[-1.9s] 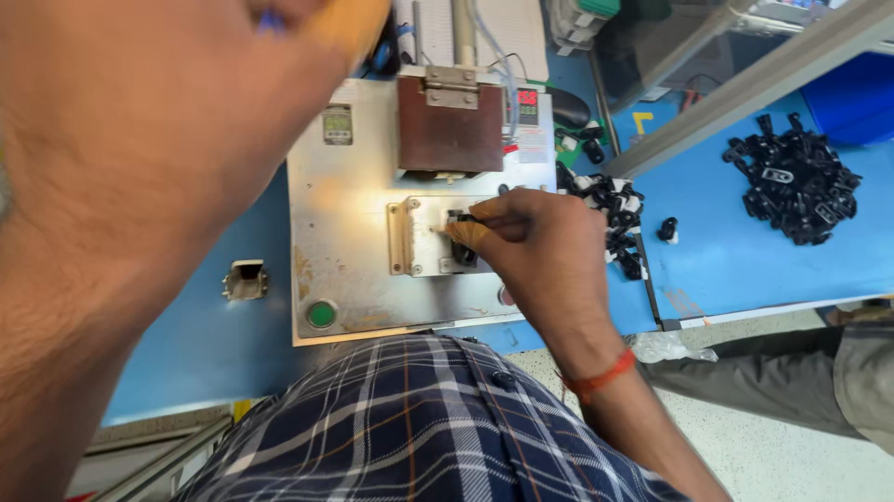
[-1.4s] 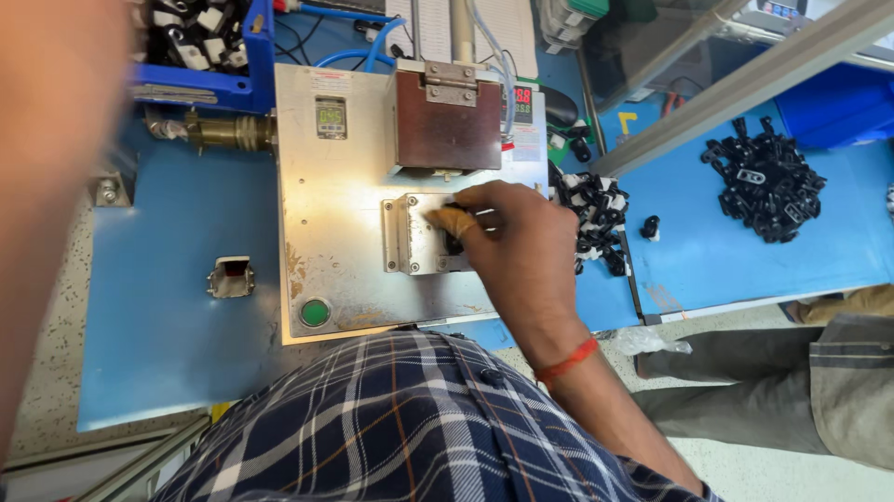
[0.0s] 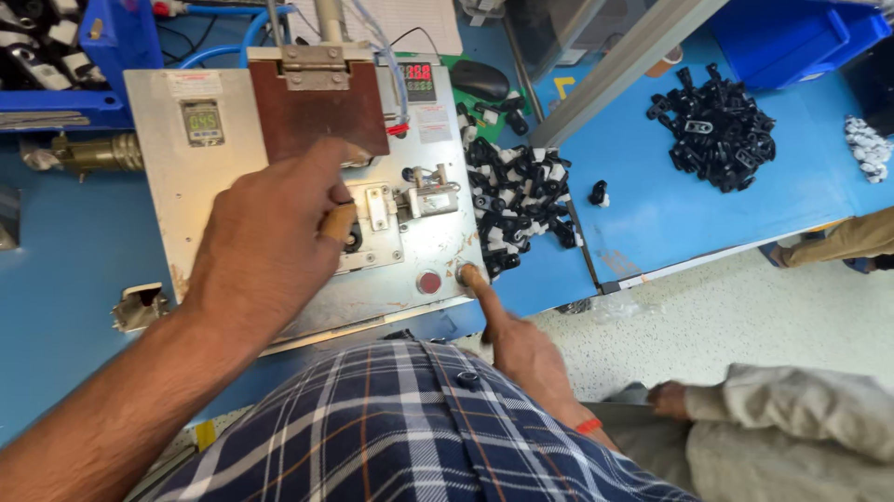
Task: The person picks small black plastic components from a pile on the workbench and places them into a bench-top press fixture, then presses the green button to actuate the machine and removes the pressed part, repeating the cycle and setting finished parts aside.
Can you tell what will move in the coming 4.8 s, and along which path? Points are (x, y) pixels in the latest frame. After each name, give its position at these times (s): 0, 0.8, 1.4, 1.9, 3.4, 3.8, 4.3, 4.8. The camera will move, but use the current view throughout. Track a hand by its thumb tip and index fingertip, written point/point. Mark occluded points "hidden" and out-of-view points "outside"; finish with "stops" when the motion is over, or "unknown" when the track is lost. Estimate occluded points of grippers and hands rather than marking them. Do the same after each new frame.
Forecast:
black plastic part with white insert: (351, 237) (351, 237) (351, 237) (351, 237) (344, 224) (347, 234) (111, 237) hidden
black plastic part with white insert: hidden (571, 232) (572, 230) (603, 227) (476, 304) (429, 304) (335, 228) (335, 249)
left hand: (348, 214)/(351, 169) (348, 221)/(347, 147) (352, 216)/(350, 137) (356, 217)/(356, 141) (351, 222)/(349, 138) (336, 204)/(348, 149) (51, 209)/outside outside
right hand: (468, 346)/(469, 265) (542, 259)/(560, 246) (569, 240)/(583, 227) (631, 220)/(612, 222) (496, 298)/(478, 277) (436, 291)/(444, 271) (303, 205)/(323, 188) (302, 245)/(336, 221)

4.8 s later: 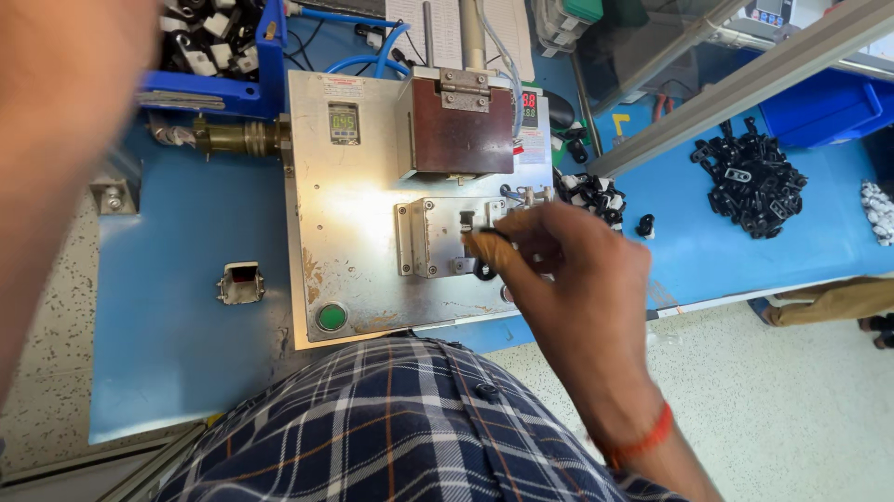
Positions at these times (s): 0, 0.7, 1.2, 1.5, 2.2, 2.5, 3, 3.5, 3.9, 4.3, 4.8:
black plastic part with white insert: (485, 257) (479, 244) (475, 235) (474, 239) (467, 228) (467, 231) (470, 239) stops
left hand: (188, 62)/outside (328, 323)/(266, 261) (336, 317)/(274, 259) (331, 319)/(272, 257) (342, 309)/(267, 204) (332, 279)/(200, 165) (374, 274)/(285, 163) (454, 260)/(452, 167) (498, 235)/(519, 172) (505, 236)/(525, 171) (503, 229)/(495, 162)
right hand: (484, 252)/(507, 235) (496, 356)/(512, 289) (465, 221)/(490, 209) (468, 224)/(486, 212) (454, 215)/(474, 206) (454, 221)/(477, 211) (506, 253)/(530, 229) (517, 369)/(552, 288) (545, 366)/(557, 289) (538, 351)/(561, 284) (587, 311)/(610, 264)

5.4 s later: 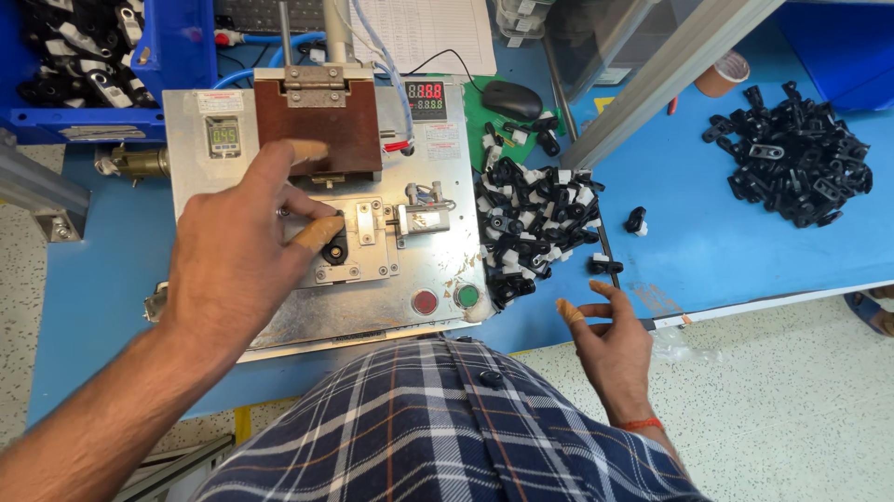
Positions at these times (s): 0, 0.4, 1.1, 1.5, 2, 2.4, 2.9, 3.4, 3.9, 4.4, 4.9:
black plastic part with white insert: (335, 247) (335, 247) (335, 247) (335, 247) (326, 236) (317, 152) (141, 259) hidden hidden hidden hidden
black plastic part with white insert: (603, 265) (604, 267) (476, 331) (465, 373) (412, 367) (381, 291) (314, 240) (314, 236) (342, 232) stops
left hand: (332, 221)/(312, 154) (328, 228)/(322, 146) (330, 248)/(320, 181) (312, 267)/(304, 191) (305, 236)/(298, 149) (219, 115)/(200, 96) (64, 241)/(11, 178) unknown
right hand: (558, 308)/(592, 286) (596, 277)/(606, 253) (462, 343)/(471, 305) (437, 380)/(452, 293) (421, 378)/(413, 361) (352, 290)/(378, 274) (242, 218)/(268, 200) (259, 222)/(296, 190) (362, 377)/(407, 296) (283, 257)/(332, 242) (323, 242)/(336, 227)

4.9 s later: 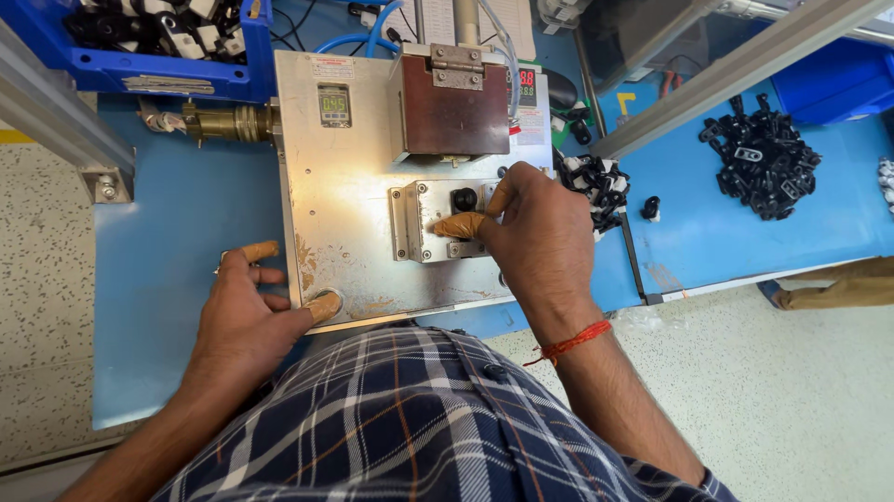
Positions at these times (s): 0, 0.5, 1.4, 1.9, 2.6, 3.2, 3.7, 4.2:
black plastic part with white insert: (651, 208) (651, 208) (651, 208) (651, 208) (662, 212) (672, 217) (624, 274) hidden
left hand: (333, 301)/(265, 250) (305, 230)/(235, 157) (498, 228)/(506, 189) (500, 211)/(505, 182) (509, 208)/(509, 152) (513, 206)/(509, 155) (520, 202)/(516, 157) (509, 218)/(518, 163)
right hand: (482, 225)/(502, 212) (479, 233)/(494, 225) (529, 342)/(557, 269) (566, 334)/(562, 270) (661, 226)/(650, 189) (672, 223)/(671, 207) (614, 287)/(605, 252) (564, 334)/(560, 268)

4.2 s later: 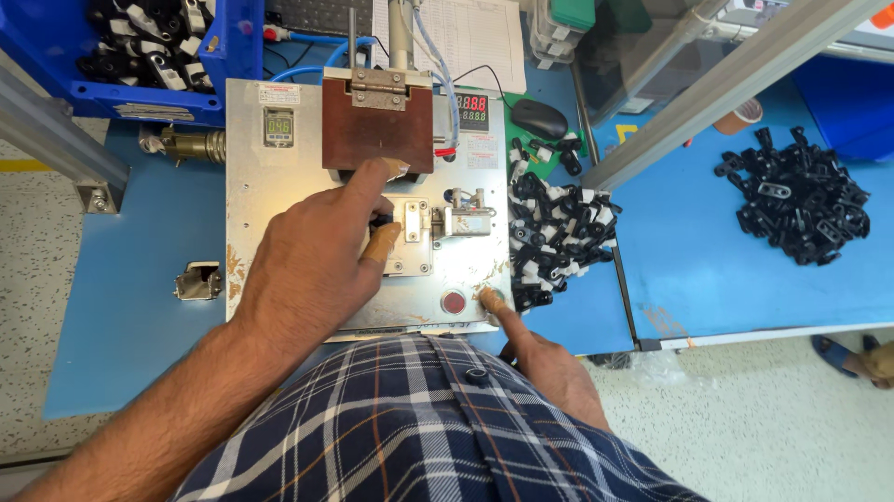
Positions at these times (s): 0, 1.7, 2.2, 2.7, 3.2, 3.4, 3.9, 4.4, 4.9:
black plastic part with white insert: (377, 226) (120, 57) hidden hidden hidden hidden hidden hidden hidden
black plastic part with white insert: hidden hidden hidden hidden hidden hidden hidden (543, 294) (573, 290)
left hand: (387, 233)/(388, 174) (77, 53)/(45, 25) (72, 52)/outside (258, 216)/(222, 126) (373, 230)/(384, 191) (375, 228)/(387, 194) (372, 213)/(377, 178) (377, 220)/(381, 162) (388, 217)/(382, 160)
right hand: (491, 372)/(495, 299) (331, 219)/(354, 203) (347, 212)/(363, 197) (420, 365)/(477, 298) (444, 374)/(485, 299) (452, 376)/(489, 295) (501, 336)/(520, 295) (537, 305)/(550, 284) (591, 295)/(589, 284)

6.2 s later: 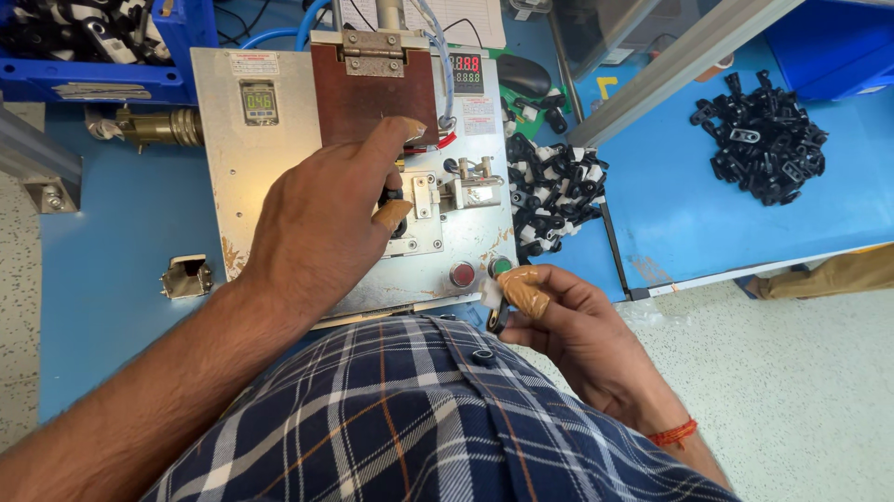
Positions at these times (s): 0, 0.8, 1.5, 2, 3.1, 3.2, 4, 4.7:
black plastic part with white insert: (394, 212) (90, 4) hidden hidden hidden hidden hidden hidden
black plastic part with white insert: (496, 305) (407, 215) (394, 214) stops
left hand: (402, 208)/(407, 137) (118, 14)/outside (18, 38)/outside (344, 230)/(340, 182) (402, 200)/(389, 137) (404, 200)/(393, 133) (424, 202)/(421, 130) (434, 195)/(416, 133)
right hand: (526, 298)/(510, 281) (383, 196)/(396, 177) (434, 250)/(465, 231) (459, 334)/(503, 264) (545, 273)/(561, 252) (555, 270)/(571, 253) (600, 196)/(618, 178) (612, 196)/(618, 178)

